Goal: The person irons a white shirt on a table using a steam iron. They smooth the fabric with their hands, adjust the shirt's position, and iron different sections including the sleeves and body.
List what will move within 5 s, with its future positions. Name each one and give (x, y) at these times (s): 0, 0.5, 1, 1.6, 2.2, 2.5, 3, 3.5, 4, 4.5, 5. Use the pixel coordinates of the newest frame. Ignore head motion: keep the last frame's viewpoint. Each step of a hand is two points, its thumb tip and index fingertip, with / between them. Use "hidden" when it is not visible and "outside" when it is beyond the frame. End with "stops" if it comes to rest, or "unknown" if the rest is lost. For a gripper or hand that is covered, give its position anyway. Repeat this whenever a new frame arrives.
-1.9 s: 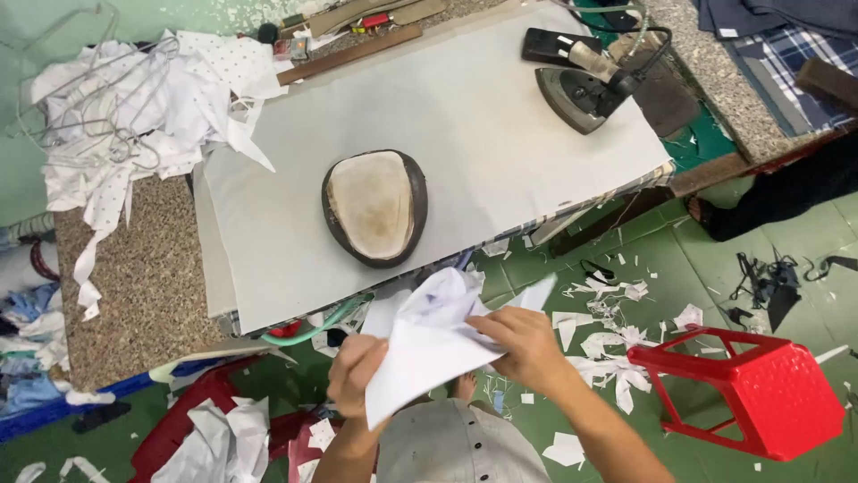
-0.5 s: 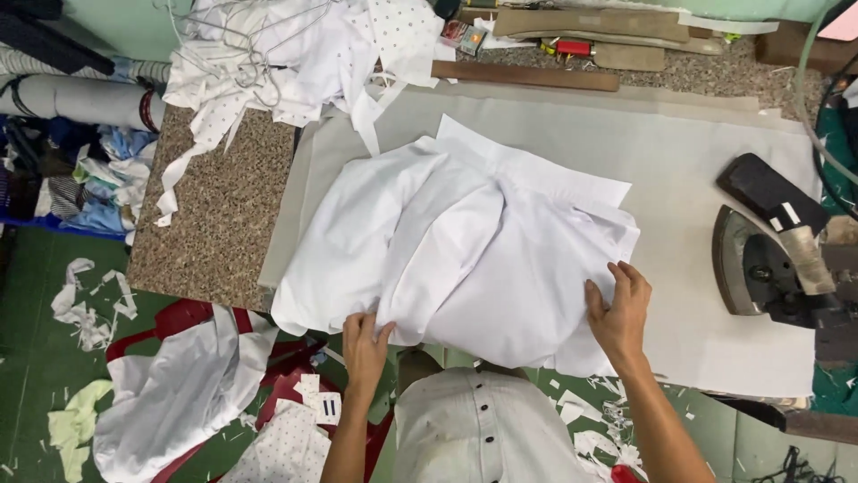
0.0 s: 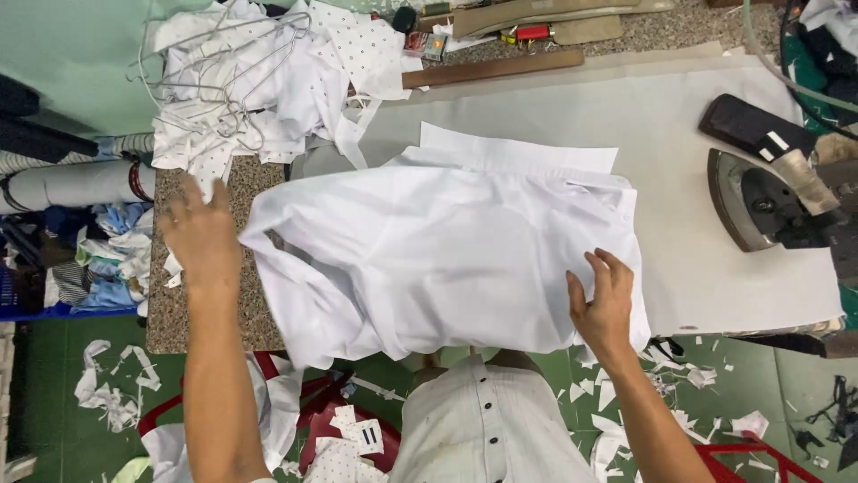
white shirt: (449, 248) (450, 251) (467, 276) (473, 268) (460, 271) stops
steam iron: (764, 201) (764, 201) (764, 201) (764, 201) (767, 203) (774, 201) (587, 248) (453, 243) (523, 241) (528, 247) (712, 265)
left hand: (213, 232)/(217, 188) (439, 343)/(428, 334) (487, 396)/(473, 388) (472, 239)/(457, 212) (627, 325)/(616, 283) (539, 265)/(533, 241) (426, 273)/(428, 214) (427, 285)/(416, 207) (424, 285)/(424, 211) (430, 285)/(435, 224) (494, 261)/(476, 218)
right hand: (572, 273)/(588, 254) (550, 248)/(580, 224) (633, 250)/(638, 250) (548, 253)/(556, 234) (801, 217)/(805, 193) (765, 181)/(787, 186) (599, 230)/(634, 221) (436, 226)/(463, 224) (521, 202)/(549, 218) (523, 211)/(552, 223) (701, 242)/(729, 242)

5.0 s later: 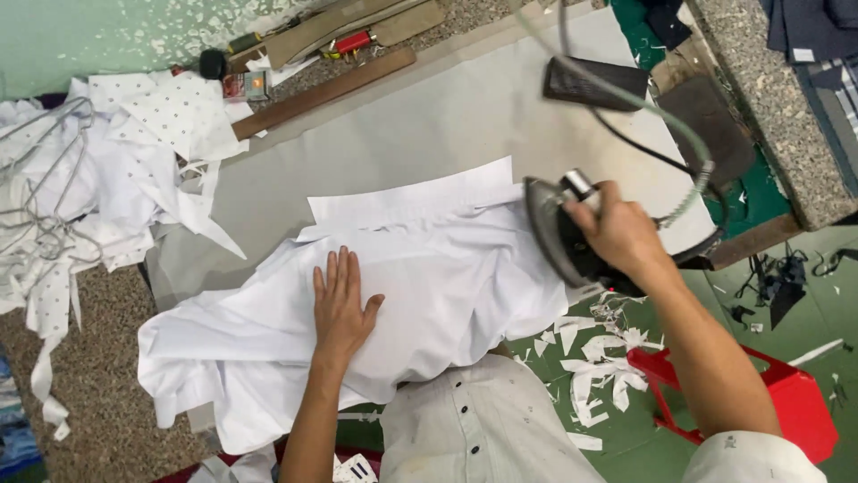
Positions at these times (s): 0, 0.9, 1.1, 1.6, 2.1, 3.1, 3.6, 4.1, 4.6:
steam iron: (579, 235) (623, 200) (623, 200) (623, 200) (621, 197) (353, 270) (372, 262) (572, 230) (616, 186)
left hand: (384, 291)/(354, 253) (347, 373)/(311, 346) (328, 359)/(321, 351) (335, 394)/(302, 359) (469, 283)/(440, 247) (351, 296)/(302, 273) (348, 298)/(297, 280) (341, 300)/(310, 279) (336, 301)/(304, 279)
right hand: (562, 217)/(591, 204) (478, 325)/(483, 302) (434, 345)/(436, 337) (488, 326)/(487, 316) (643, 234)/(663, 175) (338, 270)/(360, 254) (346, 265)/(367, 249) (554, 199)/(586, 199) (618, 193)/(647, 155)

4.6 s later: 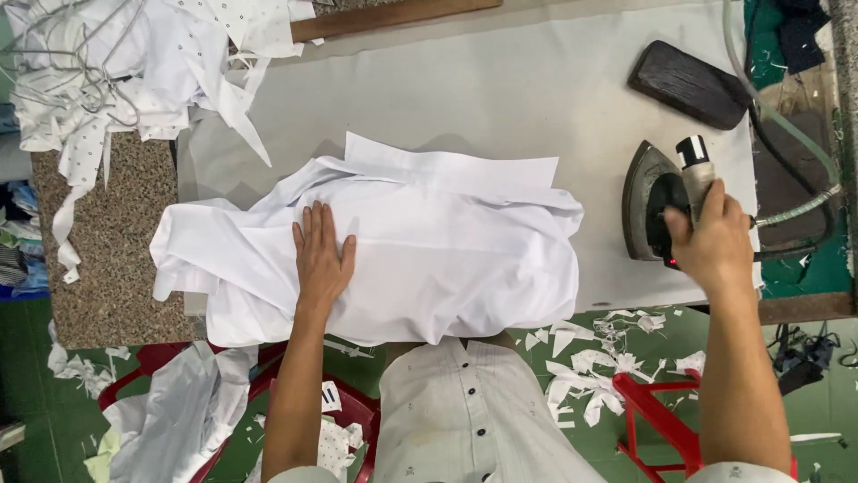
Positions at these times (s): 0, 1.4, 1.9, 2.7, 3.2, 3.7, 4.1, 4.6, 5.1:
white shirt: (382, 248) (398, 223) (393, 235) (382, 237) (391, 231) (380, 227) stops
steam iron: (673, 205) (638, 202) (638, 202) (681, 212) (665, 220) (369, 241) (288, 255) (316, 233) (315, 236)
left hand: (349, 237)/(325, 206) (332, 207)/(325, 184) (350, 278)/(354, 246) (494, 306)/(487, 265) (354, 233)/(321, 218) (381, 298)/(326, 281) (396, 302)/(332, 284) stops
right hand: (672, 214)/(719, 182) (472, 189)/(474, 167) (382, 232)/(397, 201) (662, 257)/(707, 221) (670, 194)/(684, 181) (374, 228)/(393, 189) (286, 270)/(301, 245) (310, 256)/(327, 230) (302, 267)/(316, 240)

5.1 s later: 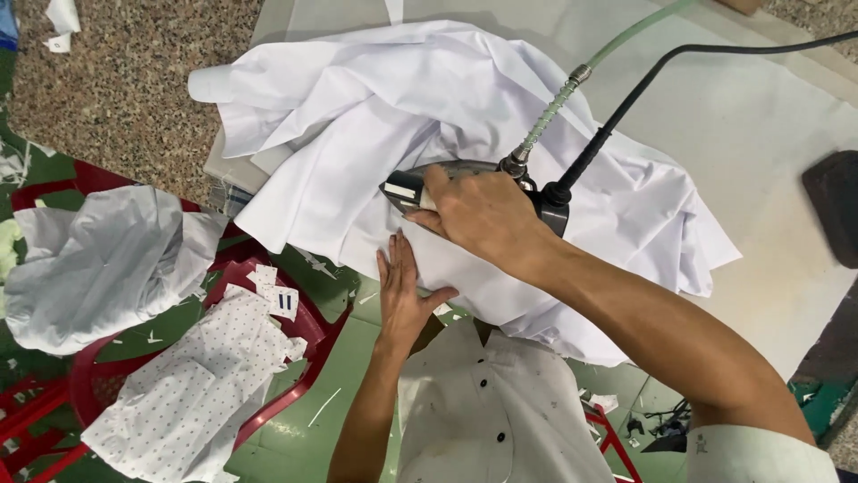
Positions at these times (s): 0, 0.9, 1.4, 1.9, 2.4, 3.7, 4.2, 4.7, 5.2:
white shirt: (463, 188) (463, 188) (463, 188) (463, 188) (463, 188) (475, 202) (411, 176) stops
steam iron: (463, 199) (600, 250) (499, 192) (609, 279) (792, 376) (785, 309) stops
left hand: (461, 290)/(404, 238) (450, 295)/(400, 236) (463, 298)/(415, 238) (465, 301)/(414, 241) (539, 267)/(518, 221) (420, 34)/(408, 31) outside (480, 114)/(485, 90) (493, 100)/(487, 89)
right hand: (414, 218)/(443, 195) (597, 257)/(631, 224) (486, 213)/(505, 179) (598, 258)/(626, 252) (803, 350)/(807, 349) (465, 296)/(465, 296) (384, 313)/(393, 310) (558, 322)/(557, 327) (539, 308)/(550, 308)

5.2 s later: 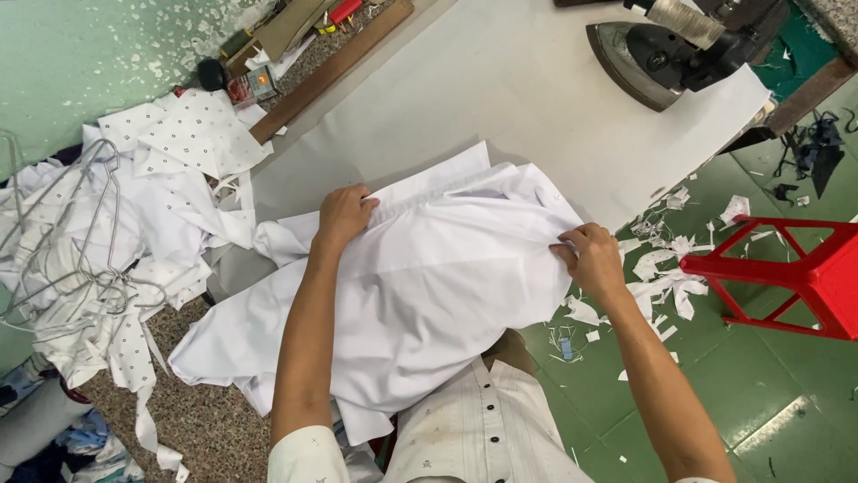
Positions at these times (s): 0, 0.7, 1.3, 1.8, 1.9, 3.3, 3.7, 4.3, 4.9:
white shirt: (402, 282) (403, 273) (402, 277) (400, 286) (402, 289) (382, 291) (379, 305) (384, 293) (385, 294)
steam iron: (664, 51) (664, 51) (664, 51) (664, 51) (664, 51) (664, 51) (654, 48) (646, 156) (455, 252)
left hand: (376, 201)/(366, 201) (360, 192)/(350, 181) (429, 322)/(421, 321) (453, 331)/(441, 300) (479, 288)/(466, 238) (510, 283)/(492, 246) (521, 282)/(499, 246) (447, 272)/(425, 237) (432, 297)/(375, 255)
right hand: (557, 246)/(563, 238) (510, 281)/(525, 256) (513, 309)/(516, 311) (494, 304)/(500, 283) (475, 280)/(480, 241) (660, 104)/(691, 62) (672, 40)/(673, 3) (642, 141)/(657, 103) (434, 264)/(451, 243)

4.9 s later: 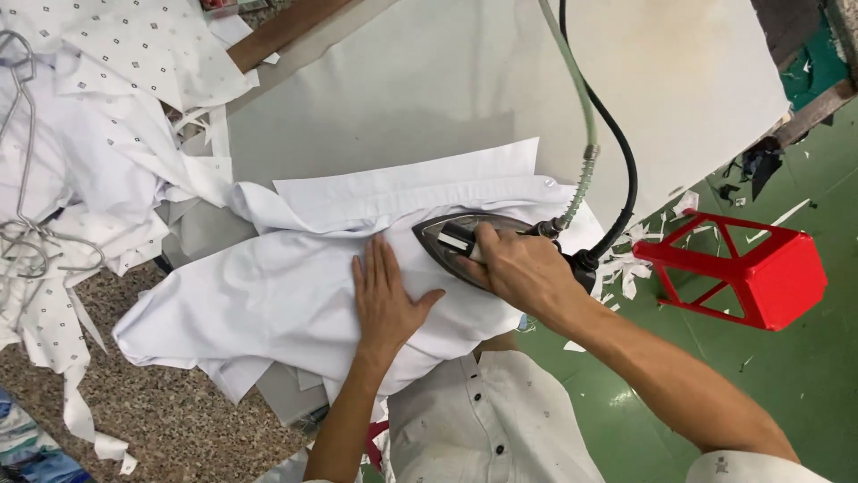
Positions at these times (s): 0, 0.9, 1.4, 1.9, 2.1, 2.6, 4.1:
white shirt: (369, 275) (369, 275) (369, 275) (369, 275) (369, 275) (376, 269) (382, 243)
steam iron: (489, 250) (507, 257) (604, 259) (681, 115) (676, 90) (691, 80) (691, 80)
left hand: (444, 289)/(387, 239) (441, 304)/(382, 241) (449, 298)/(381, 245) (508, 249)/(458, 225) (501, 251)/(456, 228) (435, 177)/(419, 140) (406, 333)/(395, 337)
right hand: (466, 262)/(486, 239) (483, 259)/(506, 240) (599, 249)/(614, 228) (672, 80)/(697, 76) (665, 50)/(693, 50) (703, 116)/(726, 60) (532, 302)/(540, 296)

